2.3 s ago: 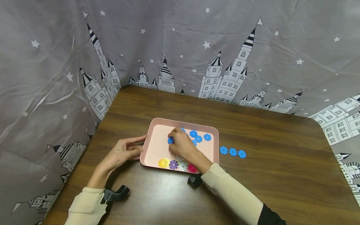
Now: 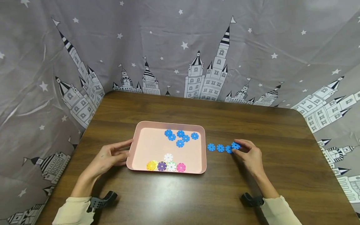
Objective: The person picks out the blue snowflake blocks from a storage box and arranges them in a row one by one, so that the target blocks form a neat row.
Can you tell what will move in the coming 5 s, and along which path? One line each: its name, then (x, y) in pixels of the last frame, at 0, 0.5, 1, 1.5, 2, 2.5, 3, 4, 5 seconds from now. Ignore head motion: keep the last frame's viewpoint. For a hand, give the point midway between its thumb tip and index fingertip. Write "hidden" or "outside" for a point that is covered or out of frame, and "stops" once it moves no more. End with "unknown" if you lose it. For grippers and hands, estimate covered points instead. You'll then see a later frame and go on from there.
right hand: (226, 144) (233, 148) (231, 148) (231, 148) (221, 143) (198, 136) (184, 135) (175, 133) (173, 135)

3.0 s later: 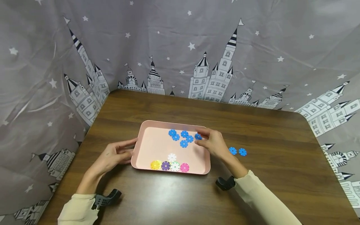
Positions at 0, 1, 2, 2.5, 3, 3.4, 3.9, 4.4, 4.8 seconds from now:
blue snowflake block: (184, 134) (184, 134) (183, 134) (183, 134) (180, 135) (178, 136) stops
right hand: (189, 135) (180, 133) (177, 135) (177, 135) (173, 134) (171, 135) (169, 137) stops

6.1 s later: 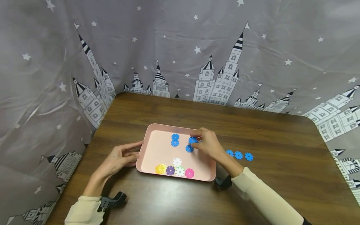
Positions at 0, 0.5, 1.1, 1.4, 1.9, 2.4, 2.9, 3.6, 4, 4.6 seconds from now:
blue snowflake block: (193, 141) (207, 143) (239, 149) (256, 154) (261, 156) (260, 157) stops
right hand: (184, 140) (200, 143) (231, 149) (247, 153) (252, 154) (251, 155) (251, 155) (251, 155) (248, 150) (222, 139)

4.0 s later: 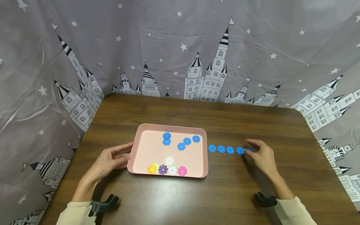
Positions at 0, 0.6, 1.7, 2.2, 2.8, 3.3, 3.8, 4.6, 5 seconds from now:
blue snowflake block: (167, 136) (167, 136) (167, 136) (167, 136) (167, 136) (167, 136) (167, 136) (160, 139) (159, 139)
right hand: (238, 145) (212, 136) (182, 134) (174, 134) (167, 136) (164, 137) (160, 137) (151, 139) (150, 139)

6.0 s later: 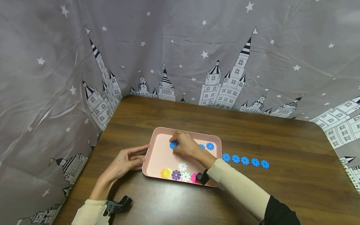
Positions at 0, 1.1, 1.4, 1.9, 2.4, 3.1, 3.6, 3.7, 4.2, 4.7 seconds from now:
blue snowflake block: (174, 145) (214, 143) (234, 143) (269, 155) (278, 164) (278, 164) stops
right hand: (165, 145) (205, 141) (224, 141) (259, 153) (268, 161) (268, 162) (267, 161) (267, 159) (246, 150) (221, 146)

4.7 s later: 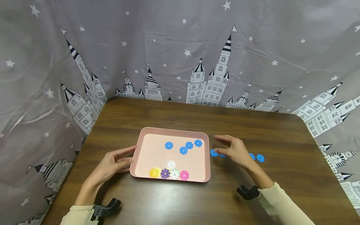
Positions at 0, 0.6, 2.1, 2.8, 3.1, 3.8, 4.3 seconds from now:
right hand: (207, 142) (188, 141) (165, 143) (161, 145) (160, 146) (160, 146) (162, 148)

